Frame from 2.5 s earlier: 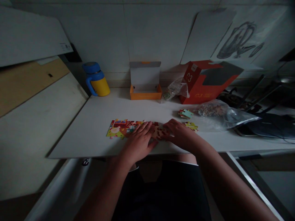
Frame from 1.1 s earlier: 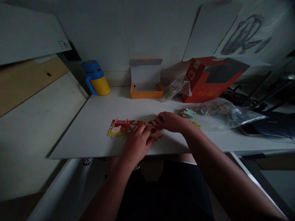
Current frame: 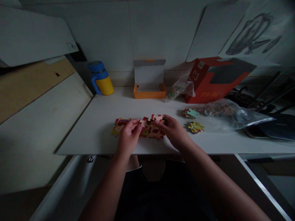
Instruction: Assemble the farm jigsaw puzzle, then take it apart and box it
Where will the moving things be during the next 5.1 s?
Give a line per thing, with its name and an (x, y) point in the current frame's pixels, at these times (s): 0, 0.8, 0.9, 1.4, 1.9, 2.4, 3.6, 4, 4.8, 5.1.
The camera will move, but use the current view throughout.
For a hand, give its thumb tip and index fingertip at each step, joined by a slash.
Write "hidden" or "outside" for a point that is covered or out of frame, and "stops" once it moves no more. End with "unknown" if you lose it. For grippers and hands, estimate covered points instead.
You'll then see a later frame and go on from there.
assembled farm puzzle section: (123, 125) (123, 125) (123, 125) (123, 125) (123, 125) (123, 125) (123, 125) (123, 125) (123, 125) (134, 126)
pink spotted puzzle pieces: (157, 119) (161, 116) (162, 119) (167, 124) (166, 127) (164, 123) hidden (200, 126) stops
yellow-green puzzle pieces: hidden hidden hidden hidden hidden (150, 141) (150, 141) (150, 141) (163, 138) (167, 137)
left hand: (142, 125)/(141, 121) (150, 132)/(150, 127) (155, 137)/(155, 131) (159, 140)/(155, 130) (158, 138)/(155, 126) (153, 128)/(153, 129) (154, 132)/(154, 134) (179, 178)/(188, 170) (148, 163)/(150, 147) (125, 133)/(125, 125)
right hand: (154, 121)/(155, 123) (160, 118)/(161, 119) (162, 120)/(163, 121) (166, 125)/(167, 126) (165, 130)/(165, 130) (161, 124)/(162, 125) unknown

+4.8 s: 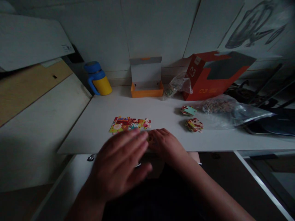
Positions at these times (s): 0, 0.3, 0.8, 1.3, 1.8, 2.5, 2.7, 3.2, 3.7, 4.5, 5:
assembled farm puzzle section: (129, 124) (130, 125) (140, 128) (136, 125) stops
yellow-green puzzle pieces: (156, 136) (160, 135) (165, 129) (158, 124) (162, 123) (160, 124) (158, 124) (158, 124) (157, 124) (159, 124) (159, 126)
left hand: (140, 160)/(143, 145) (123, 132)/(122, 124) (135, 138)/(133, 129) (156, 146)/(155, 135) (156, 145)/(156, 133) (156, 145)/(156, 133) (157, 145)/(156, 132) (157, 146)/(154, 137) (157, 145)/(154, 136) (156, 145)/(155, 135) (151, 142)/(151, 140)
right hand: (151, 144)/(148, 137) (162, 140)/(161, 131) (171, 131)/(167, 126) (162, 121)/(158, 118) (163, 126)/(163, 120) (156, 130)/(159, 123) (158, 133)/(159, 122) (160, 135)/(158, 124) (160, 135)/(157, 122) (164, 125)/(156, 120) (167, 128)/(159, 126)

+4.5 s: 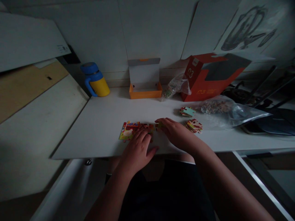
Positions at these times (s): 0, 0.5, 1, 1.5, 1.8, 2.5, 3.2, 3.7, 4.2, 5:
yellow-green puzzle pieces: (159, 127) (159, 129) (153, 124) (145, 126) (146, 126) (159, 118) (159, 122) (164, 124) (167, 123) (161, 130)
left hand: (156, 148)/(154, 138) (151, 145)/(151, 143) (147, 143)/(149, 143) (147, 143)/(148, 146) (147, 142)/(148, 147) (151, 142)/(152, 141) (144, 145)/(145, 142) (148, 146)/(148, 144) (151, 141)/(150, 133) (147, 129)/(149, 122)
right hand: (164, 127)/(156, 122) (167, 130)/(158, 128) (157, 126)/(154, 119) (151, 127)/(147, 124) (150, 126)/(146, 123) (163, 120)/(159, 118) (164, 124)/(161, 121) (165, 127)/(164, 121) (167, 126)/(168, 121) (164, 133)/(162, 128)

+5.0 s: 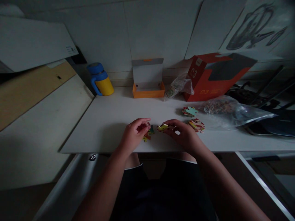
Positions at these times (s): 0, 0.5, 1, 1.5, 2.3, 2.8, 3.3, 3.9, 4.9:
assembled farm puzzle section: (138, 128) (138, 128) (138, 128) (138, 128) (138, 128) (141, 131) (150, 134) (151, 133) (151, 137)
yellow-green puzzle pieces: (163, 128) (167, 129) (169, 127) (199, 119) (189, 108) stops
red barn puzzle pieces: hidden hidden hidden (145, 125) (145, 125) (145, 125) (155, 127) stops
left hand: (149, 127)/(151, 120) (163, 125)/(168, 123) (163, 129)/(166, 123) (149, 143)/(153, 141) (143, 143)/(146, 142) (132, 138)/(134, 134) (144, 143)/(144, 137) (147, 144)/(144, 129) (143, 129)/(143, 131)
right hand: (165, 131)/(164, 126) (169, 131)/(169, 124) (170, 132)/(171, 128) (201, 121)/(203, 117) (191, 109)/(195, 109) (180, 113)/(182, 110) (156, 131)/(158, 127) (157, 129)/(155, 120) (157, 126)/(159, 127)

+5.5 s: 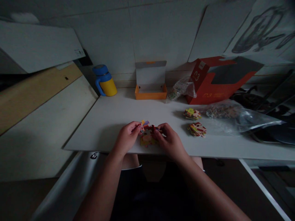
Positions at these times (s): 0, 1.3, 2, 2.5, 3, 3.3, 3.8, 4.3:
assembled farm puzzle section: (149, 139) (148, 139) (153, 138) (156, 138) (157, 135) hidden hidden hidden
red barn puzzle pieces: (156, 130) (157, 131) (155, 131) (171, 126) (169, 130) (163, 133) (167, 130) (200, 128)
left hand: (142, 126)/(144, 127) (145, 144)/(144, 138) (149, 132)/(148, 130) (157, 144)/(155, 135) (152, 135)/(159, 131) (154, 130)/(164, 121) (158, 127)/(161, 123) (157, 130)/(157, 128)
right hand: (155, 131)/(157, 132) (157, 130)/(158, 130) (155, 132)/(154, 127) (171, 124)/(169, 123) (168, 132)/(168, 127) (164, 137)/(163, 133) (164, 133)/(165, 130) (197, 124)/(202, 124)

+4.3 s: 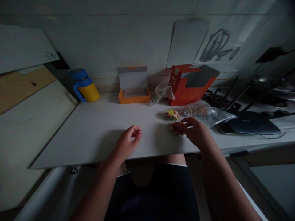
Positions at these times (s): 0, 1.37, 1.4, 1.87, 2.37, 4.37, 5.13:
pink spotted puzzle pieces: hidden (174, 127) (174, 127) (173, 127) (173, 126) (172, 112) (161, 112)
red barn puzzle pieces: (178, 128) (175, 124) (175, 124) (174, 124) (174, 123) (173, 108) (162, 109)
left hand: (141, 133)/(141, 132) (172, 131)/(172, 127) (172, 131)/(172, 127) (171, 131)/(171, 126) (172, 130)/(171, 126) (170, 106)/(170, 111) (159, 105)/(160, 109)
right hand: (176, 125)/(181, 124) (170, 123)/(178, 131) (170, 123)/(178, 131) (169, 123)/(175, 124) (169, 124)/(175, 122) (170, 108)/(174, 112) (157, 110)/(161, 115)

